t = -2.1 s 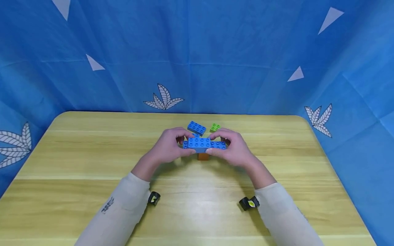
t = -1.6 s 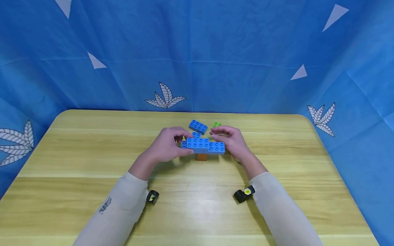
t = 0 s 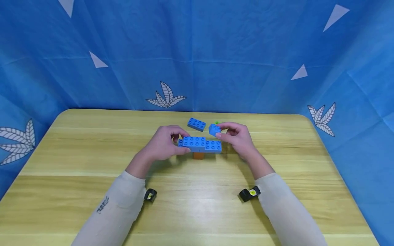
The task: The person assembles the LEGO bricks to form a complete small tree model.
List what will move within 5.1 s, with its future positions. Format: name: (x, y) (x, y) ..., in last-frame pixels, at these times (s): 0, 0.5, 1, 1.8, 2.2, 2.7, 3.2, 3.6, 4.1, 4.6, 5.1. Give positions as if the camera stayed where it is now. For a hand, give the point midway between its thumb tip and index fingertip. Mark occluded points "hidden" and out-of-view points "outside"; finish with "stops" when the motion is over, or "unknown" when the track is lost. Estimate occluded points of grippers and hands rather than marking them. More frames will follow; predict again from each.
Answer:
small square blue brick: (214, 129) (215, 137) stops
blue 2x4 brick: (196, 124) (196, 124) (196, 124) (196, 124) (196, 124) (196, 124) (196, 124) (196, 124) (196, 124) (196, 126) (188, 123)
left hand: (192, 144) (193, 140) (195, 139) (195, 139) (194, 139) (195, 138) (186, 124) (189, 120) (196, 123) (193, 125) (185, 122)
right hand: (218, 131) (218, 137) (216, 138) (214, 138) (216, 142) stops

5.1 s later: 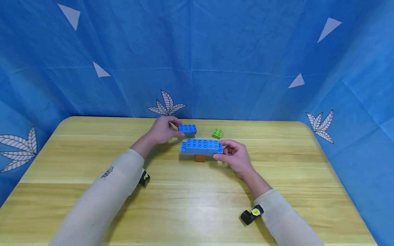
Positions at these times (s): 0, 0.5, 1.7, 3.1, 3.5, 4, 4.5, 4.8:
blue 2x4 brick: (188, 129) (195, 126) (203, 140) stops
left hand: (185, 129) (190, 126) (198, 141) stops
right hand: (217, 149) (217, 149) (217, 149) (217, 149) (216, 146) (211, 141) stops

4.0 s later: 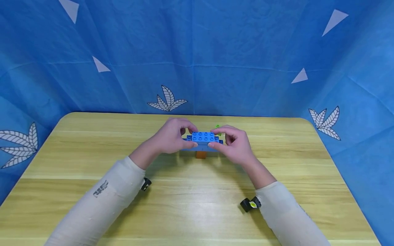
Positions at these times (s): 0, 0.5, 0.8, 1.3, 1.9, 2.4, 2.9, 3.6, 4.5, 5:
small lime green brick: (218, 126) (218, 126) (218, 126) (218, 126) (218, 129) (218, 128) (216, 125) (204, 134) stops
right hand: (212, 138) (211, 139) (211, 139) (216, 133) (221, 128) (220, 128) (221, 126) (208, 134) stops

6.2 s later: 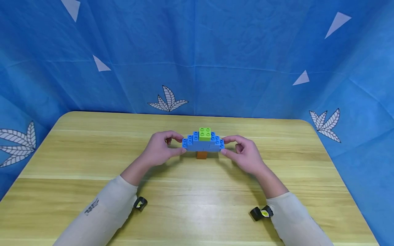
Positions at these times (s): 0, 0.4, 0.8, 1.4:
blue LEGO tree with orange trunk: (202, 148) (202, 142) stops
small square blue brick: (215, 142) (213, 137) (212, 135) (210, 136)
blue 2x4 brick: (204, 142) (203, 132) (203, 128) (200, 131)
small lime green brick: (205, 134) (204, 124) (203, 121) (200, 126)

